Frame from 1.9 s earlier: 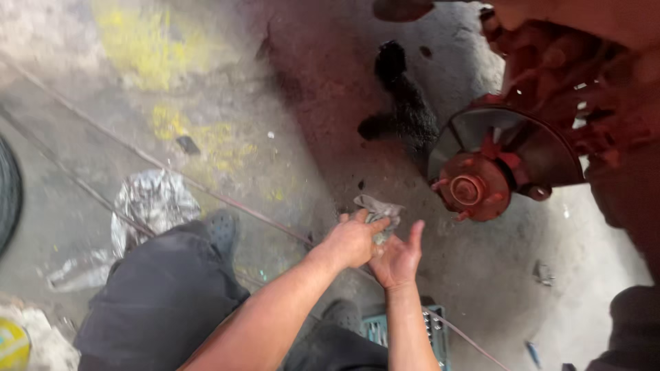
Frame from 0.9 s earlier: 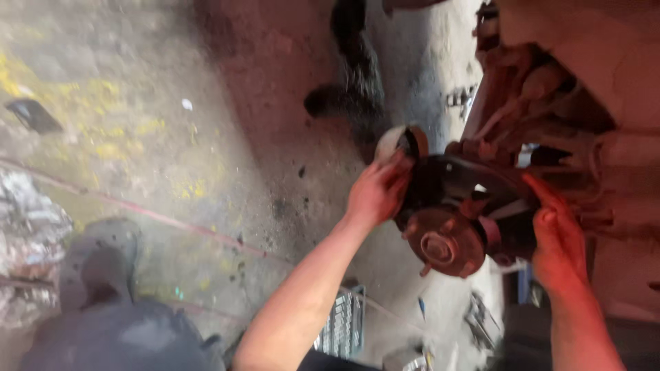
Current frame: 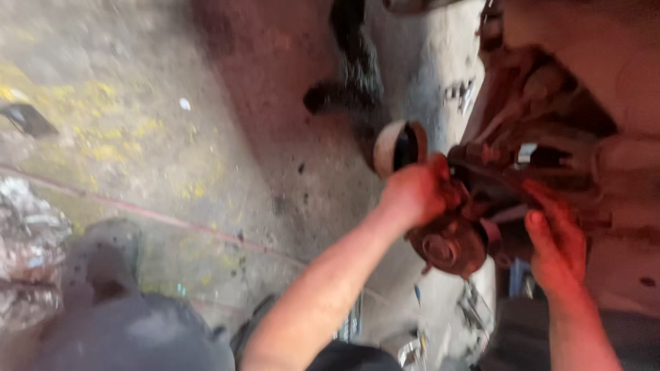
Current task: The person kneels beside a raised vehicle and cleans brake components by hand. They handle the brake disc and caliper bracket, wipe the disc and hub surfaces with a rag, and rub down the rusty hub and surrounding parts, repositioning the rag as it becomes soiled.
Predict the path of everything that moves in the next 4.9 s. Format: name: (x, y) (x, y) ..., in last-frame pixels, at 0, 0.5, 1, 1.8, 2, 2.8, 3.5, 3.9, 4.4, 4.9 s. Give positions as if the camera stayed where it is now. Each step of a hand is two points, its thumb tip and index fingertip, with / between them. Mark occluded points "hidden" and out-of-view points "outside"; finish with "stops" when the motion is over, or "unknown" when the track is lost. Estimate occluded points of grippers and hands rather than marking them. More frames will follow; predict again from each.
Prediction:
dirty grey rag: (445, 191) (395, 199) (424, 172) (398, 138) (413, 152) (421, 142) (385, 187) (416, 184) (389, 150) (450, 137)
left hand: (444, 193)/(430, 175) (417, 185)/(412, 179) (426, 168)/(426, 164) (405, 138)/(408, 130) (415, 166)/(420, 156) (436, 146)/(434, 139) (397, 172)/(398, 173) (409, 192)/(409, 188) (398, 145)/(392, 129) (453, 137)/(469, 125)
right hand: (531, 215)/(529, 190) (526, 211)/(524, 186) (532, 208)/(529, 184) (534, 208)/(533, 181) (532, 208)/(533, 181) (528, 205)/(537, 179) (536, 325)/(572, 319) (474, 334)/(493, 328) (416, 310)/(426, 304) (377, 305)/(381, 300)

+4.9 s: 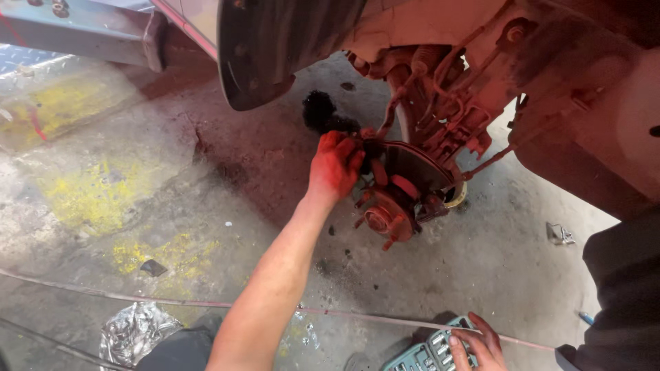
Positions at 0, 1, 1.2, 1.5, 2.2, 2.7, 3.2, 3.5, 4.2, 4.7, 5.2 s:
dirty grey rag: (354, 153) (357, 141) (358, 141) (365, 141) (350, 156) (351, 174) (357, 195) (356, 202) (338, 220) (347, 144) (352, 151)
left hand: (357, 151)/(357, 138) (356, 155)/(365, 137) (363, 158)/(371, 138) (373, 148)/(376, 136) (354, 167)/(362, 147) (352, 173)/(356, 154) (353, 187)/(356, 178) (356, 189)/(359, 185) (344, 210)/(345, 206) (350, 143)/(355, 137) (355, 147)/(361, 142)
right hand: (453, 333)/(456, 327) (367, 312)/(373, 296) (363, 312)/(369, 297) (358, 302)/(362, 287) (354, 305)/(359, 289) (355, 307)/(359, 289) (355, 310)/(358, 293) (357, 313)/(361, 296) (354, 316)/(358, 298) (379, 324)/(387, 308) (389, 330)/(399, 313)

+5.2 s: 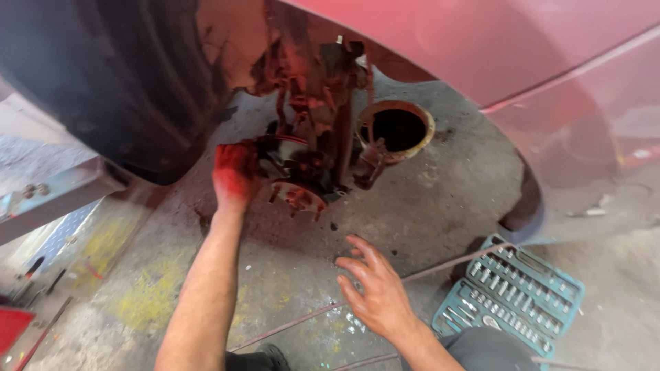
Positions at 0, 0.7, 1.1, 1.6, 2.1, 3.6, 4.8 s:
dirty grey rag: (251, 157) (387, 222) (384, 267) (289, 147) (324, 222) (340, 284) (343, 272)
left hand: (251, 153)/(252, 146) (377, 254)/(385, 239) (352, 285)/(348, 261) (267, 244)/(253, 226) (273, 245)/(280, 223) (306, 286)/(293, 273) (318, 291)/(310, 264)
right hand: (341, 281)/(341, 262) (364, 262)/(361, 246) (401, 246)/(381, 242) (308, 150)/(282, 149) (340, 212)/(332, 202) (333, 243)/(315, 250) (331, 274)/(347, 272)

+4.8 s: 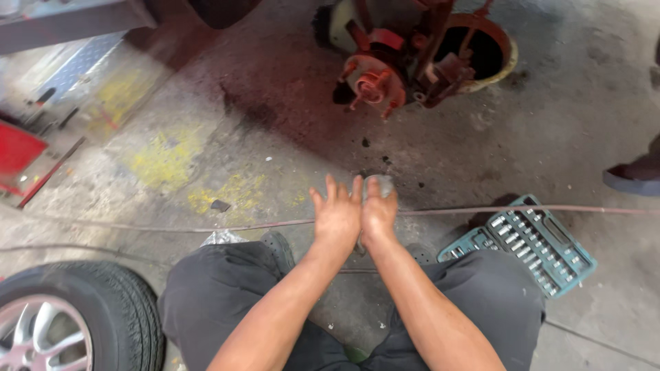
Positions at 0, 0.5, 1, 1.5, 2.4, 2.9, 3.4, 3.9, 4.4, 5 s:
dirty grey rag: (379, 189) (404, 154) (420, 151) (388, 140) (400, 132) (411, 166) (335, 177) (374, 161) (386, 132) (367, 70)
left hand: (351, 199)/(348, 170) (297, 241)/(300, 188) (327, 264)/(335, 210) (338, 273)/(351, 223) (336, 276)/(347, 225) (336, 281)/(347, 226) (333, 250)/(339, 216) (375, 159)/(361, 146) (389, 126)/(394, 114) (376, 71)/(370, 61)
right hand: (368, 186)/(379, 191) (409, 146)/(438, 142) (444, 128)/(456, 128) (416, 119)/(425, 119) (407, 124)/(427, 114) (428, 148)/(446, 141) (351, 165)/(350, 152) (405, 170)/(376, 184) (410, 213)/(413, 212) (428, 230)/(434, 222)

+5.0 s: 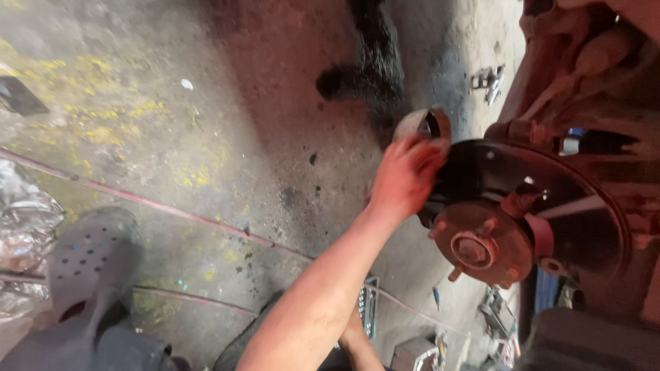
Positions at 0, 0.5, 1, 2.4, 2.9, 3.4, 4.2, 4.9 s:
dirty grey rag: (428, 157) (448, 168) (439, 125) (440, 161) (295, 225) (314, 183) (554, 148) (304, 211)
left hand: (435, 170)/(440, 155) (438, 187)/(442, 172) (472, 143)/(487, 129) (454, 154)/(451, 147) (328, 208)/(317, 205) (334, 180)/(325, 159) (548, 160)/(580, 151) (335, 196)/(326, 167)
right hand: (321, 296)/(323, 282) (315, 295)/(319, 279) (321, 305)/(328, 286) (302, 303)/(312, 280) (324, 272)/(326, 257) (323, 306)/(302, 267) (323, 319)/(335, 279) (363, 271)/(339, 239)

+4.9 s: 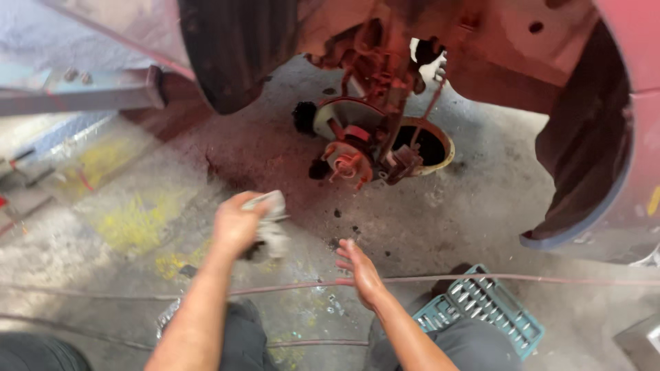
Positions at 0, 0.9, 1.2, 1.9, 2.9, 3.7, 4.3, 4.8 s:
dirty grey rag: (267, 225) (407, 76) (468, 68) (429, 27) (372, 272) (279, 277) (388, 183) (391, 190)
left hand: (269, 208)/(263, 201) (391, 276)/(377, 228) (395, 289)/(381, 238) (388, 281)/(379, 247) (372, 306)/(357, 282) (288, 266)/(283, 272) (301, 358)/(290, 313) (309, 358)/(297, 317)
right hand: (351, 243)/(343, 241) (424, 91)/(396, 90) (466, 93)/(444, 64) (431, 66)/(410, 54) (402, 267)/(366, 261) (316, 305)/(304, 289) (371, 197)/(378, 169) (384, 195)/(384, 180)

